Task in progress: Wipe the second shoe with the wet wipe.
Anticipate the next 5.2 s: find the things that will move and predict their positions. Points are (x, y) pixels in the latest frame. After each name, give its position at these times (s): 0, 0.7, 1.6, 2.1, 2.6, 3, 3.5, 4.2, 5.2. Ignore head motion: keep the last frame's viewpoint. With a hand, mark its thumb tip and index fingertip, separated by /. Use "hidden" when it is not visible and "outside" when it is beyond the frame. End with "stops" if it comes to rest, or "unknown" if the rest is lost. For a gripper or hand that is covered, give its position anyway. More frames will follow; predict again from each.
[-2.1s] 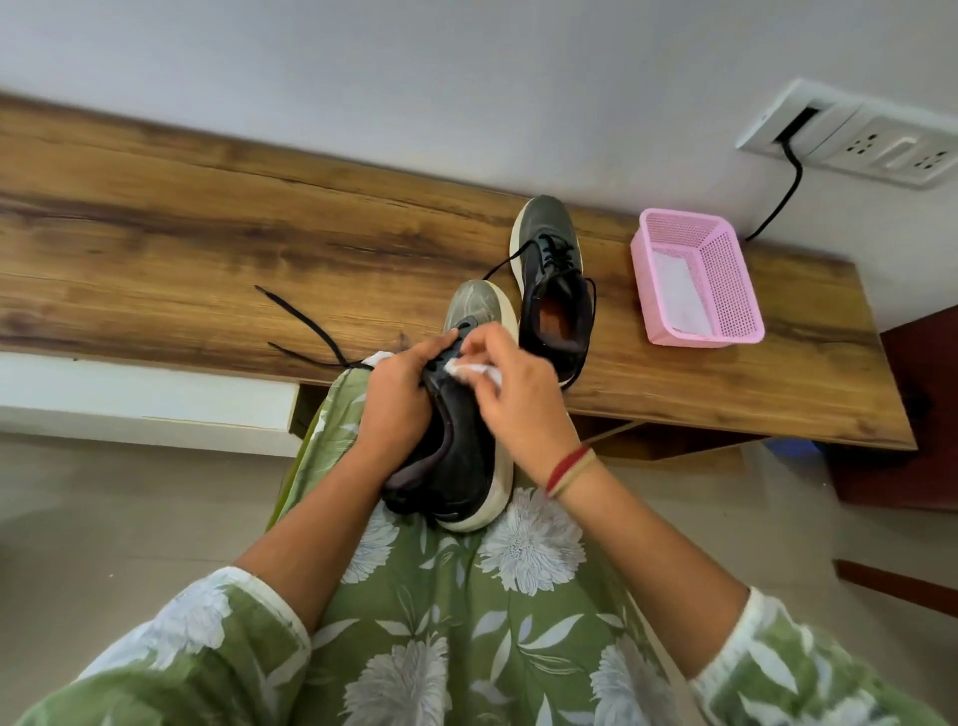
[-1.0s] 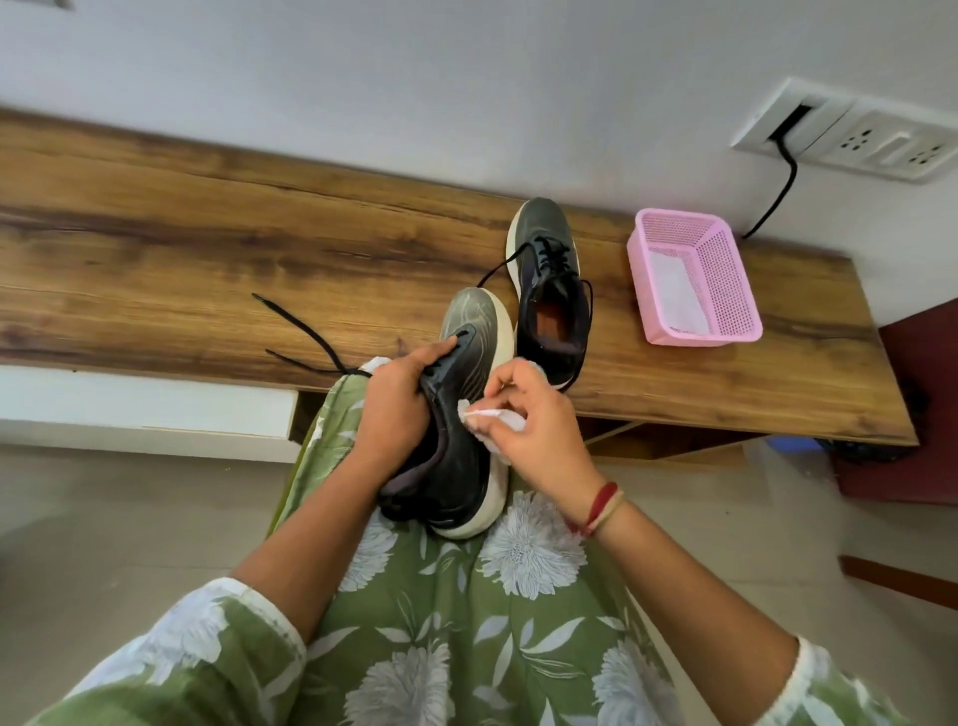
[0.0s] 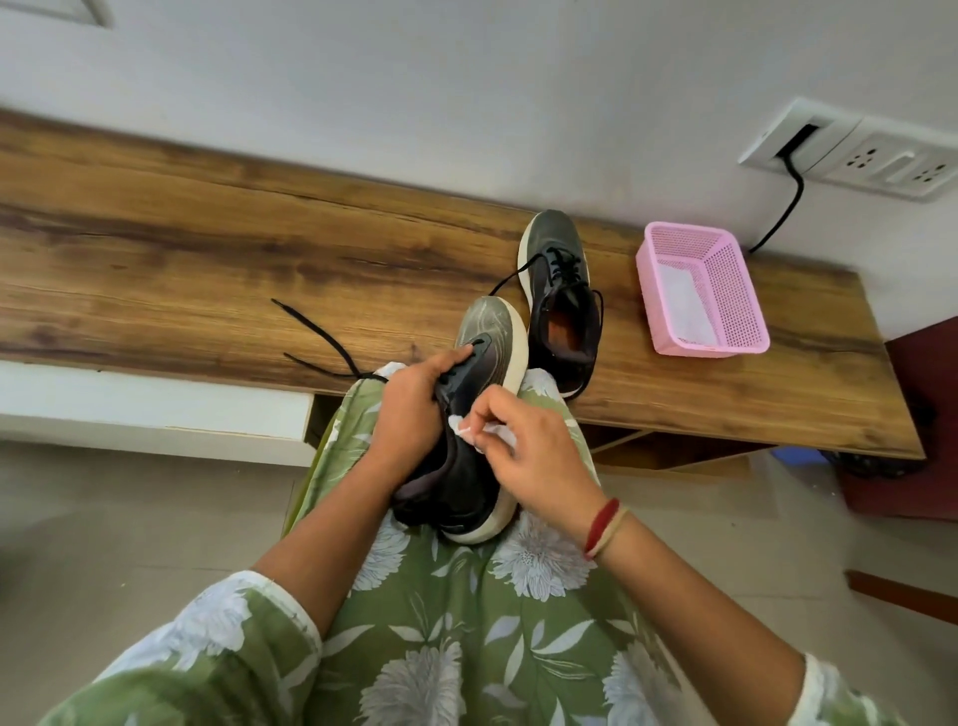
grey and black sneaker: (467, 425) (464, 424) (466, 428) (465, 432) (466, 428) (466, 433) (467, 431) (466, 418) (463, 385)
white wet wipe: (476, 430) (541, 441) (498, 308) (487, 349) (491, 321) (478, 400) (496, 354) (518, 521) (624, 457)
left hand: (454, 386)/(466, 345) (430, 403)/(457, 363) (452, 356)/(442, 387) (455, 361)/(442, 398) (450, 356)/(439, 393) (454, 360)/(443, 395) (453, 356)/(437, 399) (452, 351)/(438, 387) (495, 355)/(490, 344)
right hand: (479, 428)/(477, 424) (525, 418)/(544, 408) (501, 308)/(488, 302) (492, 339)/(481, 341) (497, 311)/(487, 311) (481, 390)/(468, 389) (499, 346)/(489, 350) (491, 488)/(488, 481) (629, 421)/(630, 414)

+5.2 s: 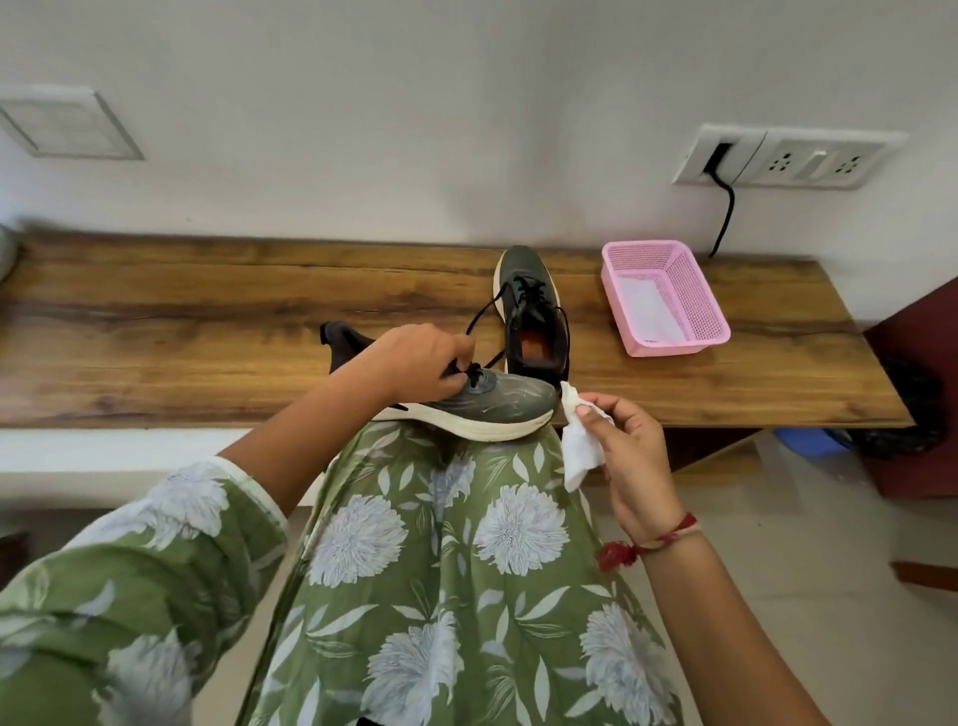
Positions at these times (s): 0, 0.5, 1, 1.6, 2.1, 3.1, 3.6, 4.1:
grey and black sneaker: (442, 397) (438, 401) (447, 386) (444, 388) (443, 386) (439, 390) (436, 390) (460, 382)
white wet wipe: (579, 437) (541, 396) (542, 374) (532, 379) (503, 401) (484, 391) (521, 358) (557, 395)
left hand: (464, 368)/(461, 359) (487, 391)/(454, 372) (512, 362)/(477, 354) (510, 361)/(474, 358) (505, 363)/(471, 361) (483, 350)/(462, 372) (499, 349)/(459, 374) (456, 416)/(450, 387)
right hand: (580, 406)/(578, 399) (546, 399)/(540, 377) (552, 387)/(543, 374) (546, 387)/(537, 377) (502, 408)/(501, 404) (487, 391)/(484, 390) (531, 367)/(522, 356) (568, 366)/(559, 363)

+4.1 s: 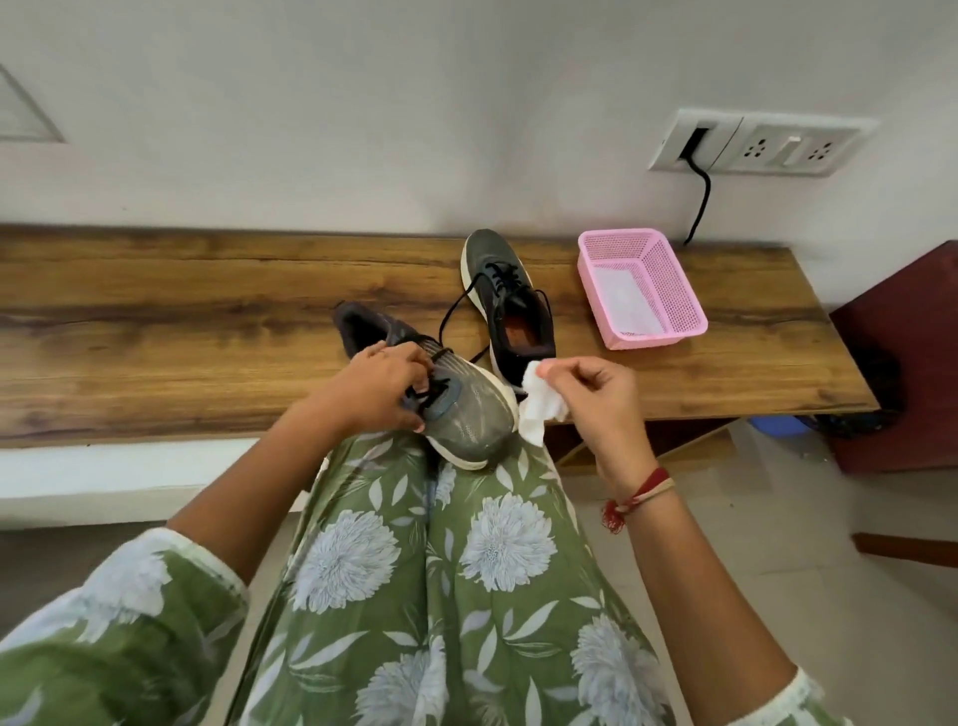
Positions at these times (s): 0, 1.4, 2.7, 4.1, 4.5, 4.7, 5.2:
grey and black sneaker: (434, 386) (411, 397) stops
white wet wipe: (537, 401) (463, 427) (435, 447) (454, 429) (447, 463) (457, 432) (452, 429)
left hand: (431, 423)/(423, 392) (437, 391)/(420, 409) (433, 398)/(420, 409) (439, 405)/(415, 413) stops
right hand: (548, 369)/(539, 367) (445, 424)/(453, 421) (423, 456)/(429, 427) (451, 416)/(436, 416) (445, 448)/(433, 450) (453, 425)/(441, 426) (447, 419)/(436, 420)

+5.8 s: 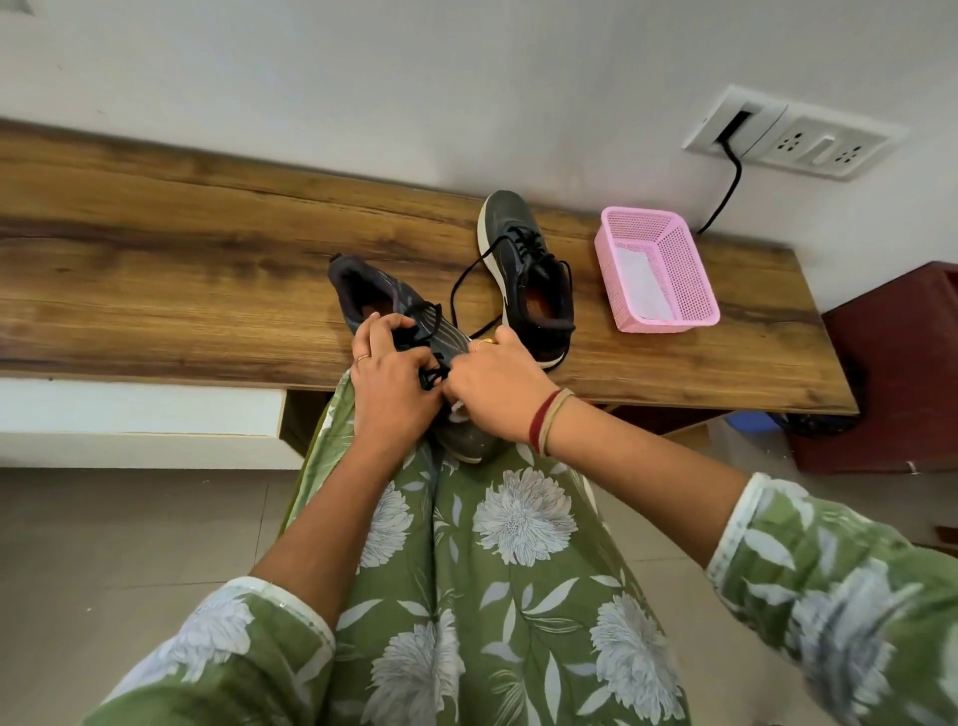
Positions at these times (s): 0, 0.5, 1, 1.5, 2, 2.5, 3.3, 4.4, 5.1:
white wet wipe: (457, 412) (502, 387) (474, 439) (485, 404) (516, 407) (523, 388) (502, 386) (509, 414) (503, 407)
left hand: (441, 379)/(432, 377) (457, 373)/(431, 377) stops
right hand: (455, 391)/(452, 399) (499, 383)/(488, 380) (487, 445)/(483, 446) (490, 408)/(484, 402) (496, 461)/(480, 456) (494, 406)/(489, 399) (489, 389)/(480, 386) (500, 427)/(486, 412) (491, 407)/(491, 403)

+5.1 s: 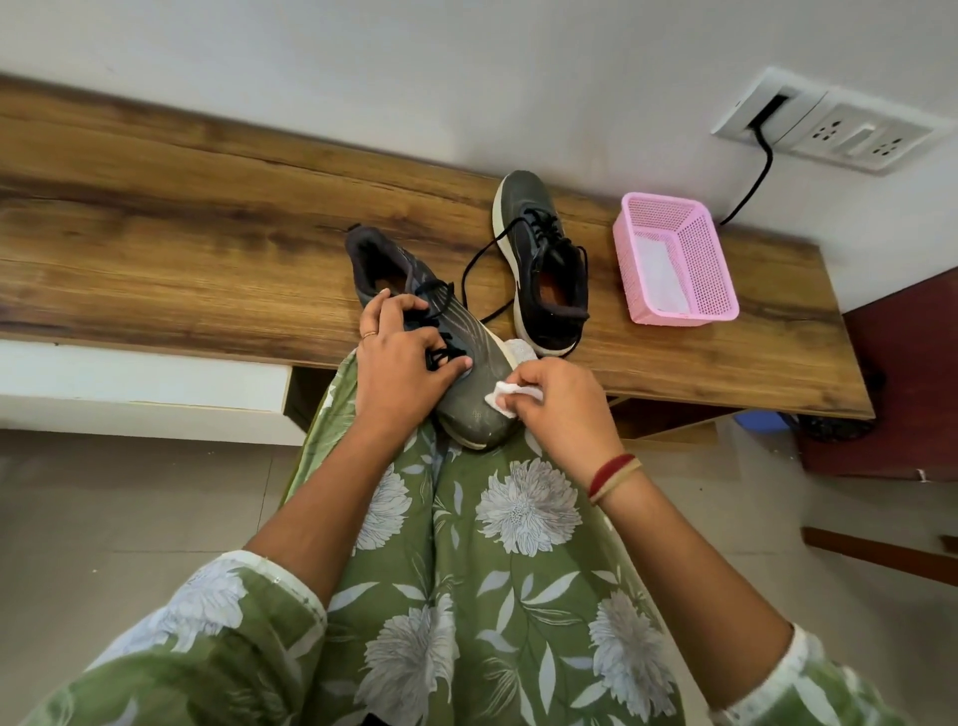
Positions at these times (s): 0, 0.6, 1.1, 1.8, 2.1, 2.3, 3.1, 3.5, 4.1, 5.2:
white wet wipe: (512, 394) (501, 399) (475, 405) (482, 413) (482, 425) (450, 428) (457, 414) (457, 403) (462, 397) (473, 423)
right hand: (500, 393)/(499, 390) (491, 389)/(491, 390) (465, 398)/(457, 391) (469, 404)/(465, 396) (456, 424)/(465, 416) (442, 433)/(446, 429) (464, 403)/(449, 400) (461, 389)/(445, 392) (463, 383)/(449, 382) (493, 435)/(483, 430)

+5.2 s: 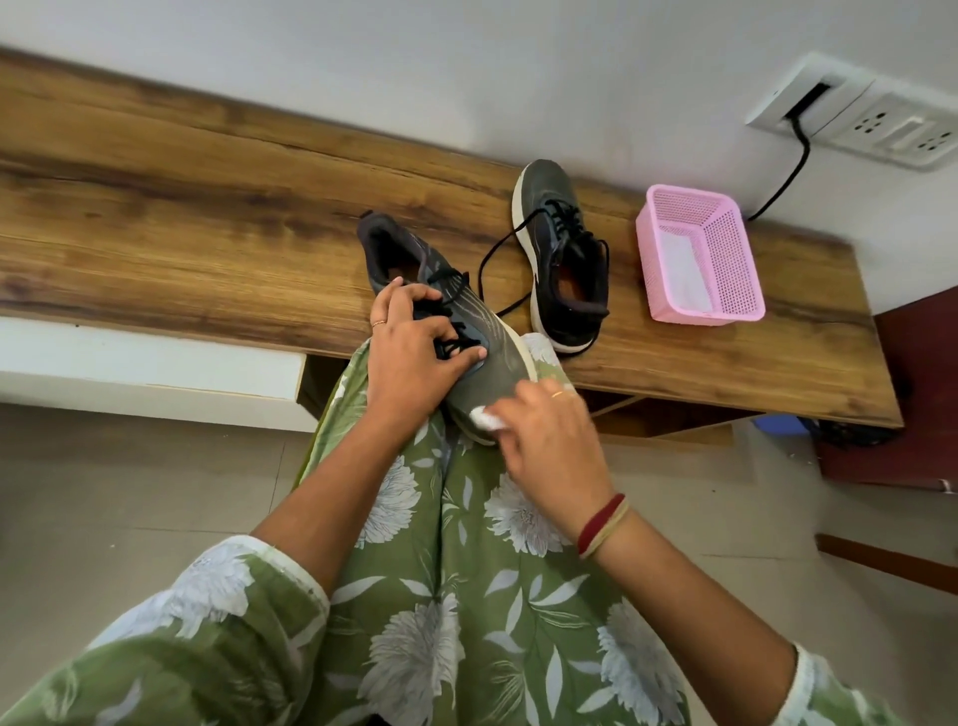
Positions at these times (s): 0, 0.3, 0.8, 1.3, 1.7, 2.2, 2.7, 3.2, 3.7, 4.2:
grey and black sneaker: (451, 328) (451, 325) (452, 302) (480, 335) stops
white wet wipe: (486, 419) (481, 418) (599, 363) (535, 350) (507, 372) (512, 361) (485, 373) (451, 408) (454, 392) (475, 373)
left hand: (484, 347)/(451, 347) (485, 347)/(454, 346) (473, 291)/(431, 298) (508, 303)/(469, 331) (516, 336)/(488, 346) (494, 331)/(477, 344) (491, 330)/(468, 348) (492, 329)/(466, 347) (492, 329)/(464, 347) (485, 338)/(470, 353)
right hand: (506, 432)/(497, 427) (496, 411)/(485, 409) (603, 336)/(593, 334) (523, 345)/(524, 340) (519, 379)/(492, 362) (505, 361)/(497, 347) (508, 374)/(487, 371) (469, 427)/(448, 425) (479, 403)/(455, 394) (471, 365)/(464, 365)

